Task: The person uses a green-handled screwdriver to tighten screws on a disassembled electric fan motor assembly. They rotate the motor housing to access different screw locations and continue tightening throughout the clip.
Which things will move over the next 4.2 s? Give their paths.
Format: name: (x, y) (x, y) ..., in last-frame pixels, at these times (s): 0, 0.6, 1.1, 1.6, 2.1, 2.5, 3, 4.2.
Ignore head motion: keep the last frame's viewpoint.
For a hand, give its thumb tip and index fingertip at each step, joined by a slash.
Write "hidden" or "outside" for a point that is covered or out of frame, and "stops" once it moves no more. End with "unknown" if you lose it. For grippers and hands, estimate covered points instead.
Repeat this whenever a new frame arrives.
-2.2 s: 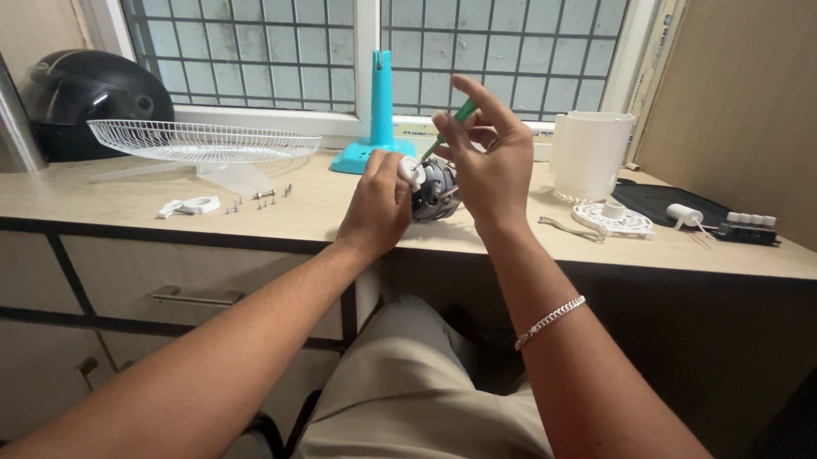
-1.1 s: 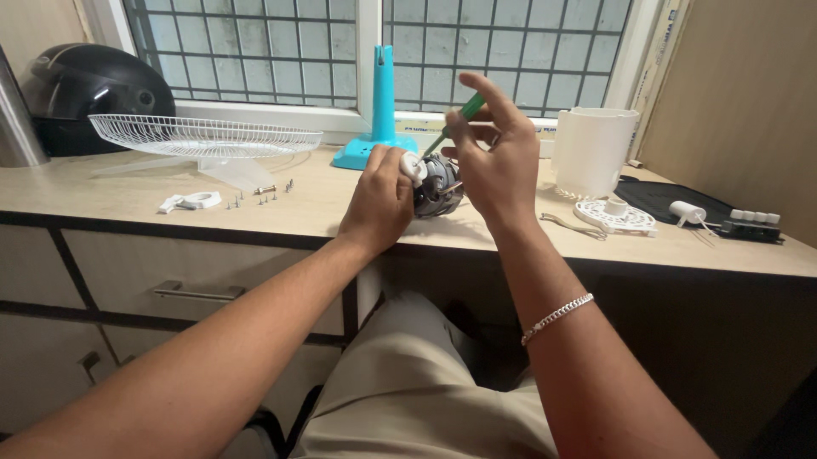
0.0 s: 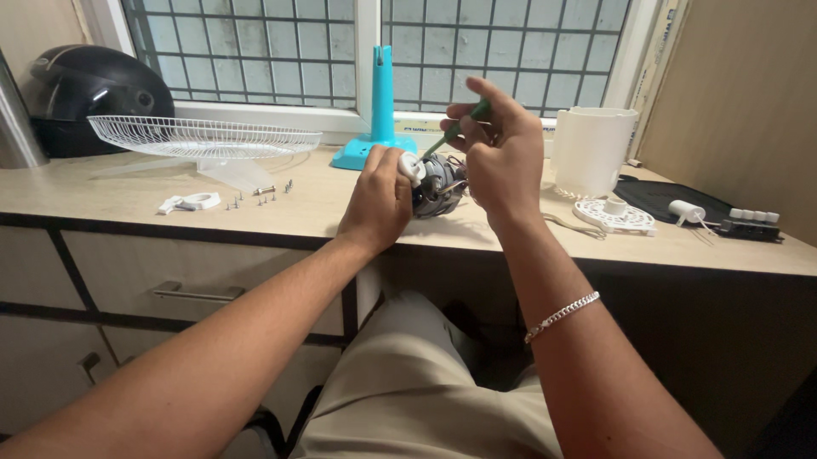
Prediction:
green-handled screwdriver: (454, 129) (454, 127) (454, 150) (451, 176) (440, 180) (458, 144) (440, 167) (472, 157)
left hand: (401, 172)/(407, 157) (393, 171)/(404, 153) (386, 166)/(394, 155) (385, 166)/(390, 159) (381, 163)/(386, 157) (391, 163)/(399, 167) (416, 175)/(416, 161) (411, 170)/(413, 165)
right hand: (464, 117)/(467, 73) (466, 115)/(469, 66) (442, 127)/(459, 149) (440, 170)/(443, 171) (430, 183)/(436, 167) (453, 149)/(456, 152) (412, 169)/(421, 160) (453, 159)/(444, 174)

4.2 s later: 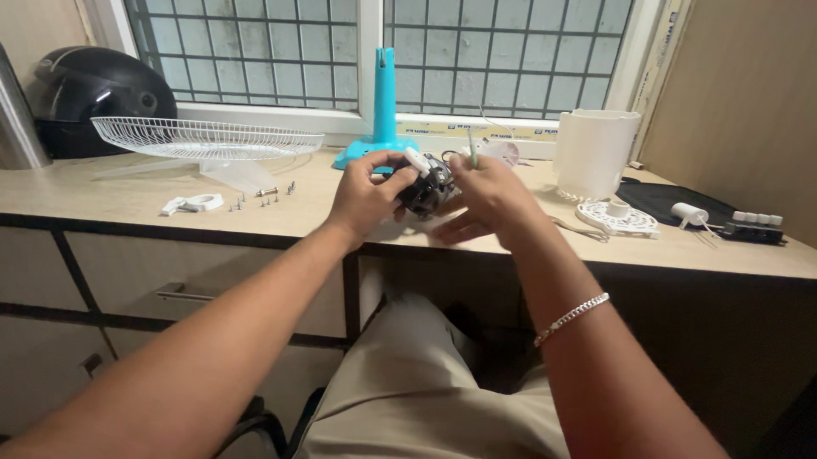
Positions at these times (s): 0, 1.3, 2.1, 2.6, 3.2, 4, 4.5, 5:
green-handled screwdriver: (474, 158) (497, 158) (513, 178) (527, 182) (482, 189) (471, 190) stops
metal fan motor assembly: (425, 184) (442, 186) (436, 185) (407, 181) stops
left hand: (413, 171)/(415, 166) (447, 208)/(440, 156) (436, 206)/(406, 162) (411, 197)/(374, 160) (425, 200)/(380, 156) (423, 205)/(379, 154) (421, 207)/(379, 156) (424, 212)/(398, 154)
right hand: (455, 160)/(446, 175) (470, 157)/(465, 164) (496, 164)/(481, 177) (512, 169)/(499, 184) (481, 186)/(473, 190) (471, 179)/(462, 196) stops

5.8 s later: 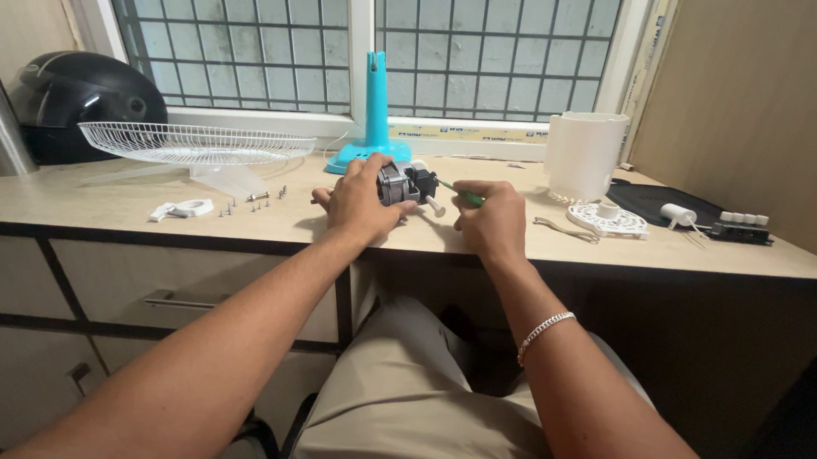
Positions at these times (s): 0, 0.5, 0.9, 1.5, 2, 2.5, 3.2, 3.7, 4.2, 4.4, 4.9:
green-handled screwdriver: (468, 195) (462, 194) (465, 197) (471, 193) (503, 176) (480, 147) (457, 138) (470, 145) (475, 153) (472, 150) (460, 142)
left hand: (413, 208)/(387, 161) (411, 209)/(388, 161) (412, 210)/(389, 162) (414, 213)/(392, 163) (406, 211)/(401, 164) (408, 206)/(405, 160) (431, 208)/(403, 157) (434, 209)/(403, 158) (433, 214)/(405, 163) stops
right hand: (465, 206)/(456, 182) (455, 187)/(456, 200) (451, 196)/(456, 187) (455, 180)/(466, 193) (485, 170)/(490, 175) (466, 139)/(466, 145) (431, 143)/(447, 151) (439, 144)/(463, 160) (445, 145)/(462, 166) (441, 143)/(463, 161) (438, 148)/(454, 153)

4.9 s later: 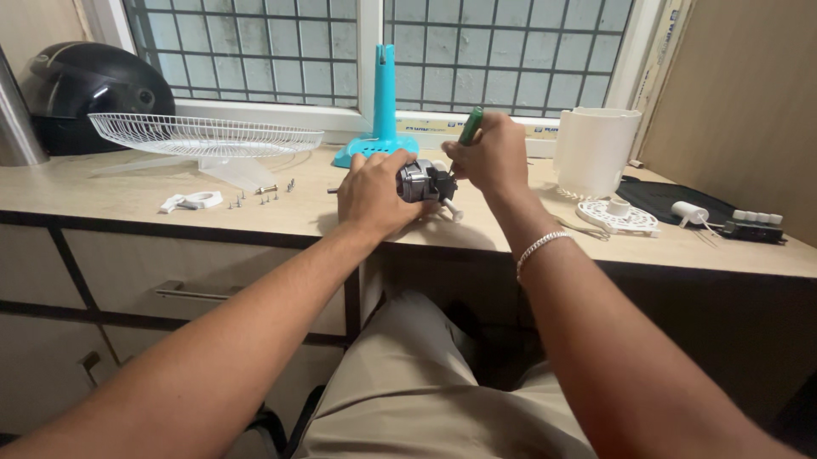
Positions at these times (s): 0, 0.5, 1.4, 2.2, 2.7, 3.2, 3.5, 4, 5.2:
green-handled screwdriver: (466, 136) (484, 159) (467, 146) (477, 156) (508, 155) (502, 179) (495, 182) (474, 189) (487, 175)
left hand: (437, 212)/(412, 160) (430, 205)/(411, 158) (435, 209)/(410, 159) (433, 209)/(409, 160) (435, 207)/(408, 155) (434, 204)/(400, 157) (425, 196)/(394, 154) (421, 199)/(428, 171) (416, 201)/(429, 176)
right hand: (443, 142)/(460, 148) (456, 146)/(470, 165) (440, 146)/(461, 160) (444, 153)/(488, 136) (500, 132)/(520, 133) (500, 141)/(502, 182) (485, 162)/(496, 184) (471, 185)/(466, 187) (488, 159)/(482, 174)

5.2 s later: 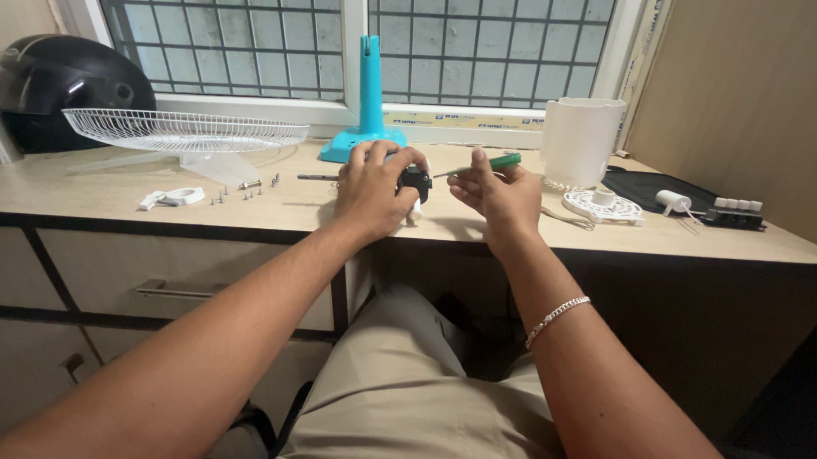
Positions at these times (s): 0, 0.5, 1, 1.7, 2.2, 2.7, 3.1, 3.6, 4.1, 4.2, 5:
left hand: (406, 194)/(419, 168) (411, 196)/(418, 167) (404, 195)/(419, 168) (411, 195)/(407, 151) (411, 194)/(393, 151) stops
right hand: (478, 151)/(472, 166) (472, 153)/(466, 166) (467, 159)/(463, 172) stops

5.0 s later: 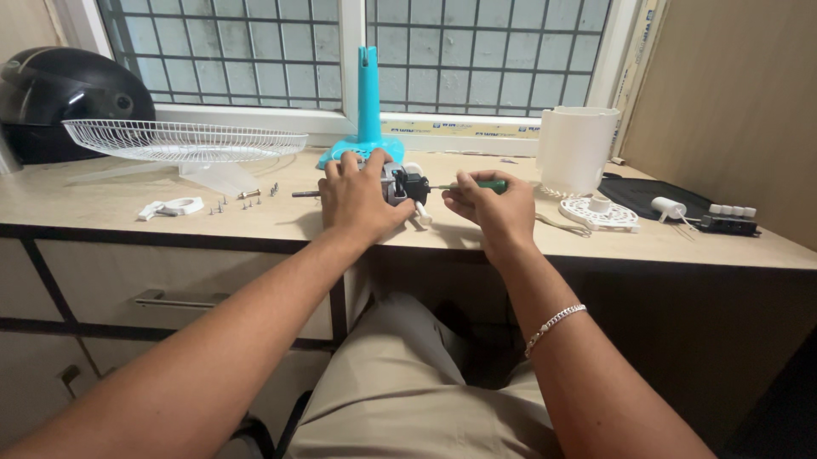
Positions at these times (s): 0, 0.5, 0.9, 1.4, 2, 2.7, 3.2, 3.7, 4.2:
left hand: (410, 206)/(385, 162) (409, 207)/(385, 163) (411, 205)/(385, 162) (412, 207)/(389, 163) (411, 209)/(387, 165) (412, 204)/(388, 162) (420, 206)/(415, 177) stops

